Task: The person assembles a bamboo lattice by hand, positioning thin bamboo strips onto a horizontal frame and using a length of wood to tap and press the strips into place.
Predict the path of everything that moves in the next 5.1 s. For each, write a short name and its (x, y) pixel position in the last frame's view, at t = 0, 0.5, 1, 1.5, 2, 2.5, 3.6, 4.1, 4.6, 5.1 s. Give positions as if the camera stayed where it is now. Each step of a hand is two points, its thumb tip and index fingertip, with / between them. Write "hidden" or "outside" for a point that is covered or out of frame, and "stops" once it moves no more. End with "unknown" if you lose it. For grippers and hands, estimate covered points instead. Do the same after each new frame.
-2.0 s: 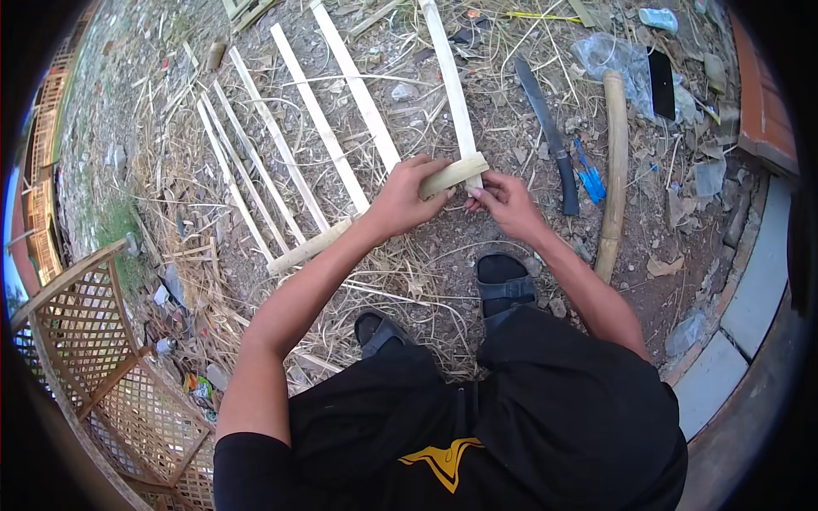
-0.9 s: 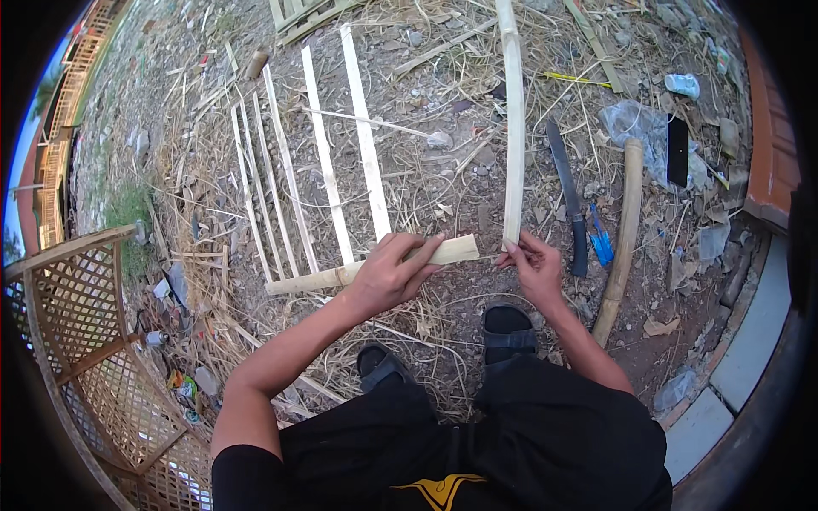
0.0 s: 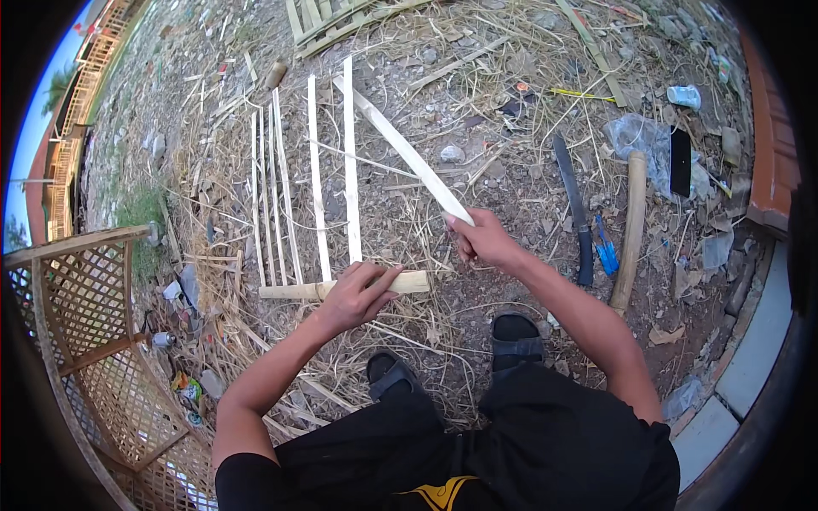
long flat bamboo strip: (400, 144) (588, 71) (488, 148) (463, 140) (432, 154) (425, 158) (425, 140) (424, 138) (423, 140) (428, 156)
bamboo crossbar frame with attached slats: (326, 290) (336, 286) (352, 272) (353, 275) (354, 276) (352, 277) (365, 279) stops
left hand: (395, 297)/(401, 266) (408, 288)/(413, 259) (428, 258)/(435, 228) (432, 264)/(441, 237) (435, 270)/(444, 245) (436, 272)/(441, 246) (443, 259)/(458, 265) (440, 256)/(452, 258) (449, 255)/(451, 255) (447, 254)/(453, 253)
right hand: (447, 215)/(450, 229) (588, 118)/(584, 135) (481, 235)/(475, 231) (453, 221)/(450, 232) (448, 234)/(454, 245) (439, 232)/(443, 238) (449, 234)/(450, 243) stops

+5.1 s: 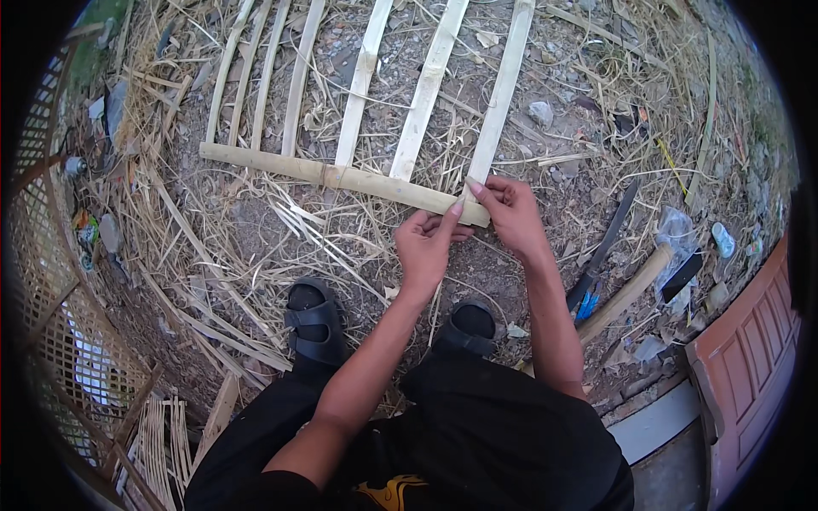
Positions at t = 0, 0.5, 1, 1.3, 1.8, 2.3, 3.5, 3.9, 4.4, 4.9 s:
long flat bamboo strip: (504, 87) (505, 84) (509, 63) (504, 58) (497, 76) (494, 79) (497, 70) (500, 54) (517, 48) (521, 54)
bamboo crossbar frame with attached slats: (336, 176) (336, 176) (337, 177) (335, 176) (336, 174) (336, 176) (338, 171) (331, 164) (343, 158) (347, 161)
left hand: (456, 206)/(459, 206) (460, 207)/(459, 203) (456, 208)/(457, 204) (452, 206)/(455, 201) (450, 203)/(454, 200) (446, 203)/(450, 201) (440, 192)/(451, 197) (439, 184)/(447, 187) (462, 182)/(473, 185) (465, 187)/(478, 196)
right hand: (473, 185)/(464, 185) (473, 183)/(467, 187) (470, 182)/(462, 189) (466, 178)/(457, 182) (465, 176)/(457, 182) (471, 187)/(469, 181) (461, 196)/(463, 178) (471, 181)/(462, 170) (508, 181)/(482, 181) (507, 186)/(486, 184)

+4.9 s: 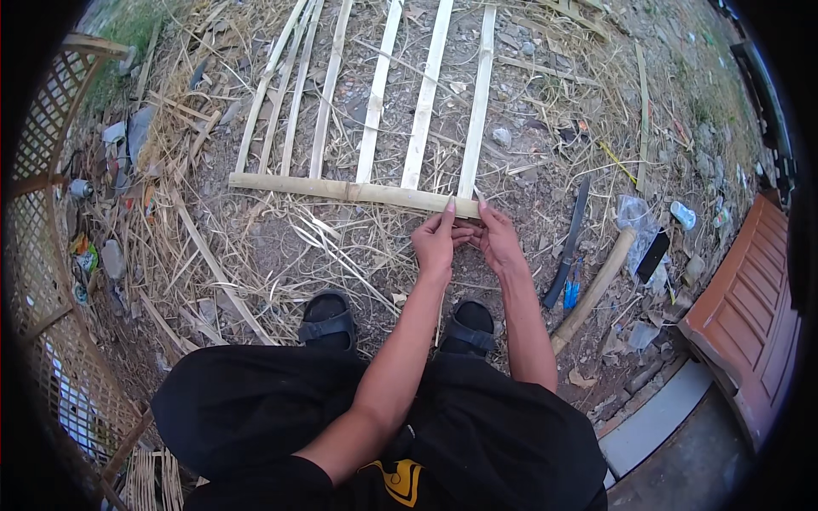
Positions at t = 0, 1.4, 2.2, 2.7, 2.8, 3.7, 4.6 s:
bamboo crossbar frame with attached slats: (353, 192) (351, 191) (368, 188) (371, 187) (371, 189) (367, 187) (361, 188)
left hand: (450, 204)/(461, 213) (446, 199)/(454, 210) (467, 188)/(471, 173) (466, 190)/(473, 171) (467, 191)/(474, 172) (464, 190)/(470, 169) (464, 196)/(485, 168)
right hand: (483, 200)/(466, 203) (464, 200)/(462, 198) (470, 190)/(475, 186) (475, 194)/(480, 188) (483, 200)/(492, 193) (464, 205)/(489, 183) (464, 206)/(485, 185)

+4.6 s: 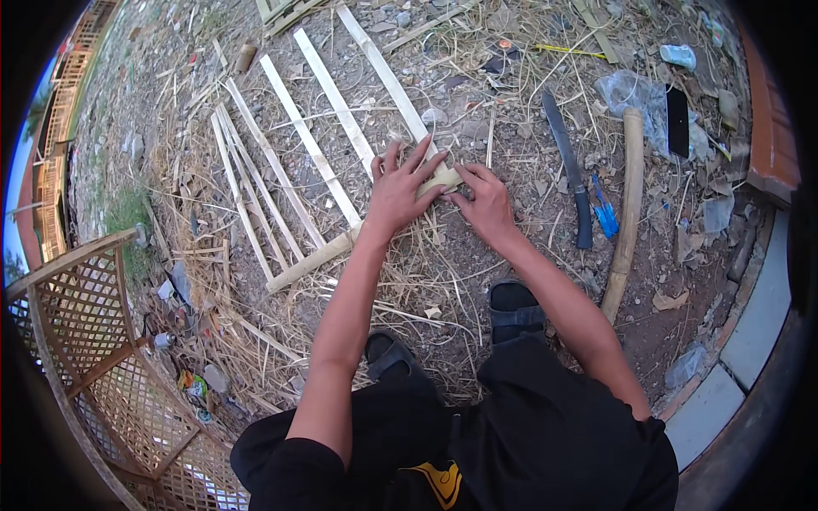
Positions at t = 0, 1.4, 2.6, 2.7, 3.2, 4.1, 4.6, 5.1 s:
left hand: (444, 189)/(445, 153) (454, 190)/(443, 155) (456, 186)/(444, 151) (455, 186)/(444, 151) (451, 184)/(440, 150) (430, 167)/(431, 143) (427, 165)/(433, 147) (433, 170)/(435, 148)
right hand: (451, 198)/(457, 167) (457, 201)/(463, 165) (456, 198)/(464, 162) (456, 198)/(463, 162) (520, 219)/(519, 199) (582, 198)/(587, 193) (452, 199)/(442, 173) (453, 199)/(443, 176)

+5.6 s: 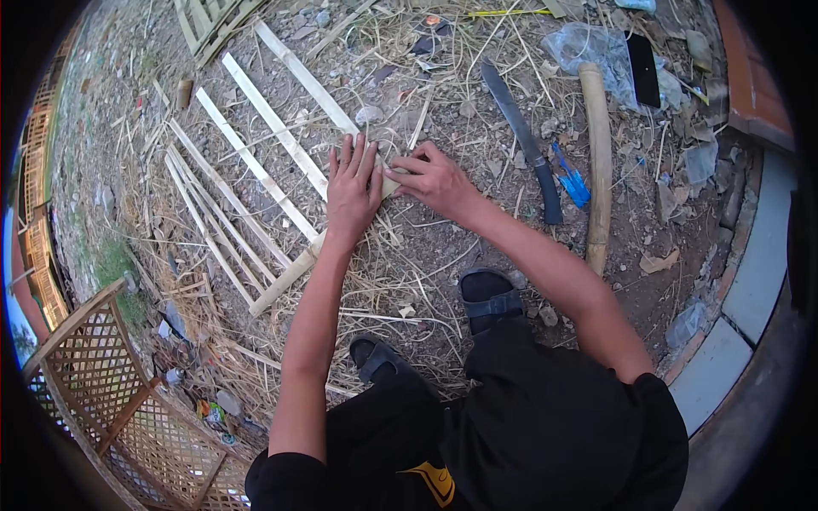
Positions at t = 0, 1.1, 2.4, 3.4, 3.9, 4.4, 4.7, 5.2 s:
long flat bamboo strip: (314, 87) (320, 99) (333, 109) (330, 106) (325, 105) (329, 104) (331, 103) (335, 108)
left hand: (377, 168)/(375, 143) (372, 165)/(366, 140) (395, 192)/(382, 166) (384, 188)/(383, 178) (387, 182)/(385, 180) (384, 182)/(382, 175) (386, 184)/(384, 177) (391, 183)/(387, 179)
right hand: (402, 194)/(388, 172) (610, 59)/(615, 54) (401, 178)/(389, 170) (394, 189)/(381, 176) (565, 158)/(562, 149) (616, 185)/(619, 180) (611, 188)/(622, 180) (600, 190)/(619, 188)

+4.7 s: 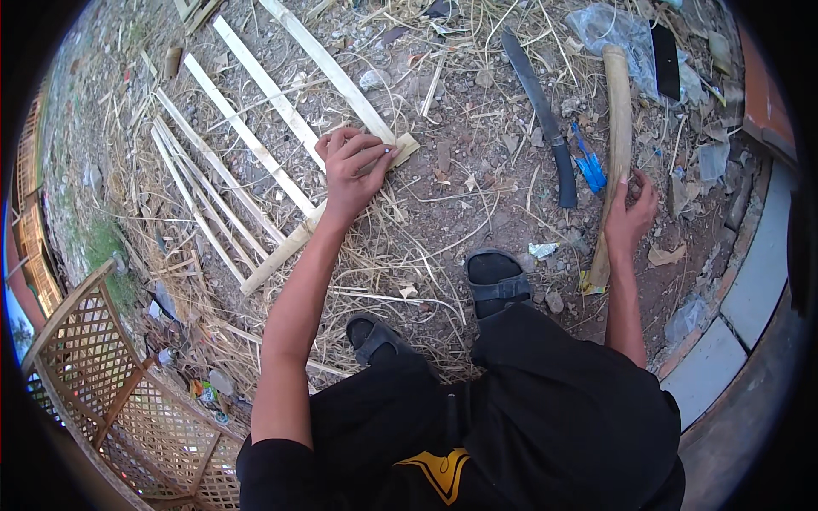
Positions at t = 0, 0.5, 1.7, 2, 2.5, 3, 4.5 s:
thick wooden stick: (620, 153) (620, 160) (455, 224) (461, 216) (435, 213) (438, 204) (436, 200)
right hand: (625, 176)/(636, 169) (613, 176)/(631, 176) (508, 262)/(517, 218) (520, 256)/(529, 221) (507, 247)/(521, 209) (511, 245)/(524, 212) (506, 247)/(522, 221)

